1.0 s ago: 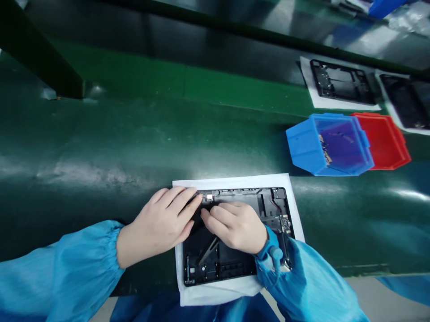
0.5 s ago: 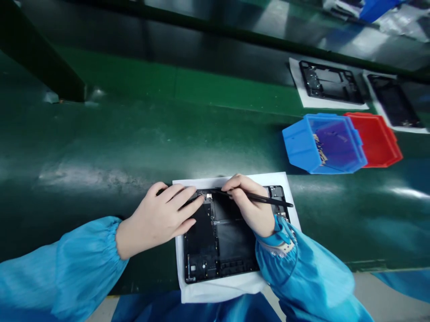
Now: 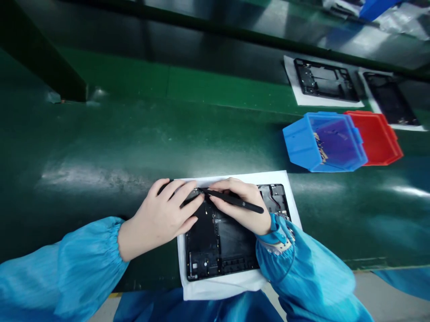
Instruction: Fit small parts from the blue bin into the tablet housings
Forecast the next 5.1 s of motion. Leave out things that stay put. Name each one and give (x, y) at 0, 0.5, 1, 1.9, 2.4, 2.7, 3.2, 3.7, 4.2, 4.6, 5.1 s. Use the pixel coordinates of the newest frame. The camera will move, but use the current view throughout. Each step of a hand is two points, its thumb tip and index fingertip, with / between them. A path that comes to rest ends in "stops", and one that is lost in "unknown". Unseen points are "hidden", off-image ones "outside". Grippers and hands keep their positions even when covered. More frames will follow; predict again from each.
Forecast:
black tweezers: (234, 200) (250, 186) (410, 237) hidden hidden (413, 238) (391, 190) (371, 146) (331, 201) (320, 202) (339, 194)
black tablet housing on white sheet: (236, 232) (236, 232) (236, 232) (195, 77) (169, 71) stops
small flex cable part: hidden hidden hidden hidden hidden hidden hidden (343, 152) (300, 181) (288, 177) (292, 181)
left hand: (195, 212)/(202, 196) (192, 214)/(201, 197) (201, 183)/(205, 165) (211, 25)/(204, 22) (228, 70)/(231, 56) (267, 189)/(265, 187) (266, 195)/(270, 197) (282, 187)/(288, 176) (280, 172)/(285, 170) (283, 179)/(283, 177) (281, 183)/(285, 185)
right hand: (214, 196)/(209, 189) (226, 183)/(226, 176) (332, 208)/(333, 207) unknown

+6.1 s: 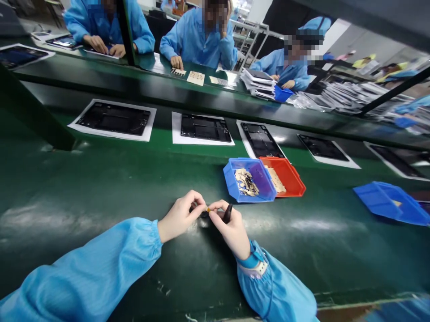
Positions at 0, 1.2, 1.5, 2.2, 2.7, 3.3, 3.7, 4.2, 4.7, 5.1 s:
black tweezers: (228, 214) (262, 252) (273, 256) (231, 246) (207, 226) (209, 224) (206, 225) (246, 227) (261, 219) (264, 221)
black tablet housing on white sheet: (261, 141) (261, 141) (261, 141) (261, 141) (261, 141) (261, 141) (261, 141) (261, 141) (226, 136) (210, 132)
small flex cable part: (208, 209) hidden hidden hidden (173, 228) (176, 229) (178, 234) (214, 228) (241, 225) (246, 229)
left hand: (204, 205)/(203, 205) (269, 165)/(268, 166) (281, 164)/(280, 166) (234, 285)/(224, 263) (167, 219)/(165, 233) (170, 221)/(165, 234) (172, 226)/(168, 238) (164, 175)/(165, 184) (217, 134)/(212, 136) (206, 119)/(203, 121)
right hand: (209, 210)/(208, 210) (290, 307)/(237, 274) (300, 318)/(242, 274) (219, 273)/(206, 201) (228, 207)/(207, 205) (196, 223)/(194, 218) (196, 225)/(191, 221) (232, 226)/(227, 223) (260, 218)/(249, 218) (265, 219)/(252, 218)

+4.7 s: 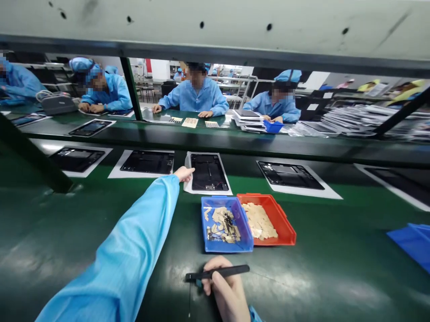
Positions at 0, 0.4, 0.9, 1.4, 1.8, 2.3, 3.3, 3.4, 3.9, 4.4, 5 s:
black tweezers: (218, 272) (219, 275) outside (152, 282) (110, 256) (120, 253) (122, 253) stops
black tablet housing on white sheet: (208, 172) (188, 169) (125, 258) outside stops
small flex cable part: (193, 279) (193, 284) (160, 273) (128, 263) (103, 256) (100, 267) (100, 269) (100, 269) (100, 270) (104, 270) (108, 271)
left hand: (195, 171)/(192, 173) (180, 159)/(180, 160) (82, 292)/(92, 274) outside (94, 257)/(99, 256) (80, 265)/(78, 271) (80, 266)/(78, 272) (80, 266)/(78, 272) (80, 267)/(77, 273) (80, 269)/(90, 265) (80, 271)/(97, 261)
right hand: (214, 271)/(207, 270) (217, 272)/(209, 271) outside unknown

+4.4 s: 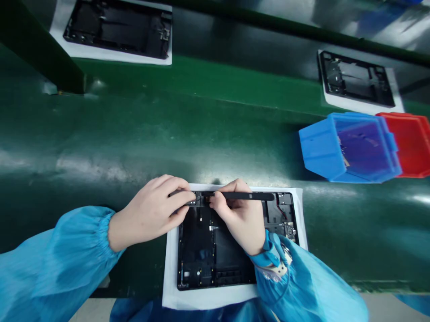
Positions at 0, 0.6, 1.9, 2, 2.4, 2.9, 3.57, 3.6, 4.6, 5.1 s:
black tweezers: (242, 196) (248, 196) (211, 229) (222, 218) (218, 234) (220, 213) (237, 204) (241, 206) hidden hidden
black tablet housing on white sheet: (235, 240) (235, 240) (235, 240) (235, 240) (235, 240) (235, 240) (235, 240) (235, 240) (251, 156) (217, 7)
left hand: (184, 203)/(192, 199) (184, 204)/(197, 195) (184, 214)/(191, 198) (187, 214)/(194, 195) (196, 227)/(199, 195) (190, 216)/(200, 197) (188, 216)/(200, 200) (188, 216)/(200, 200) (210, 100)/(210, 104) outside
right hand: (215, 192)/(218, 197) (221, 190)/(223, 198) (209, 213)/(209, 215) (215, 204)/(214, 208) (208, 206)/(205, 209) (212, 200)/(209, 200) (228, 196)/(223, 195) (233, 197)/(227, 196) unknown

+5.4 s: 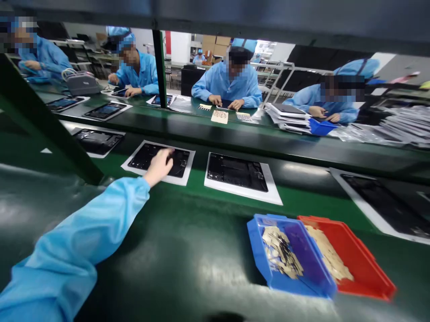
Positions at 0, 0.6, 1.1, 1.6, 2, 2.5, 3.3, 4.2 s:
black tweezers: hidden (282, 240) (270, 224) (300, 253) (252, 316) outside (340, 312) outside
small flex cable part: hidden hidden hidden (282, 251) (224, 299) (219, 297) (221, 303) (218, 307)
left hand: (170, 159)/(174, 150) (190, 291)/(203, 277) (187, 286)/(200, 275) (192, 281)/(200, 261) (218, 298)/(217, 304) (216, 296)/(217, 301) (212, 295)/(211, 290) (211, 300)/(213, 303)

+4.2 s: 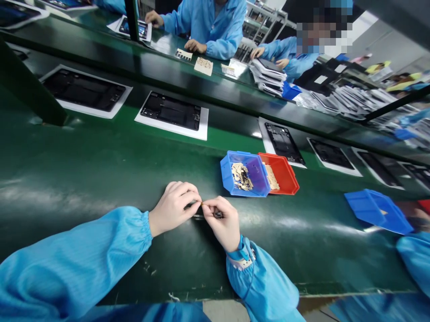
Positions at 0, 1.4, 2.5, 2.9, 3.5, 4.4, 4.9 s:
black tweezers: (218, 214) (234, 229) (200, 209) (200, 208) (198, 204) (241, 219) (249, 224)
black tablet housing on white sheet: (284, 143) (284, 143) (284, 143) (284, 143) (284, 143) (284, 143) (265, 132)
small flex cable part: (202, 204) hidden (165, 206) (168, 213) (169, 204) (215, 224) hidden
left hand: (198, 200)/(199, 203) (224, 243)/(221, 237) (162, 197)/(157, 207) (164, 205)/(162, 214) (161, 192)/(165, 202) (178, 172)/(182, 173) (239, 130)/(234, 133)
right hand: (204, 206)/(200, 209) (231, 257)/(213, 189) (185, 206)/(182, 199) (187, 206)/(181, 204) (187, 201)/(182, 200) (231, 214)/(226, 214) unknown

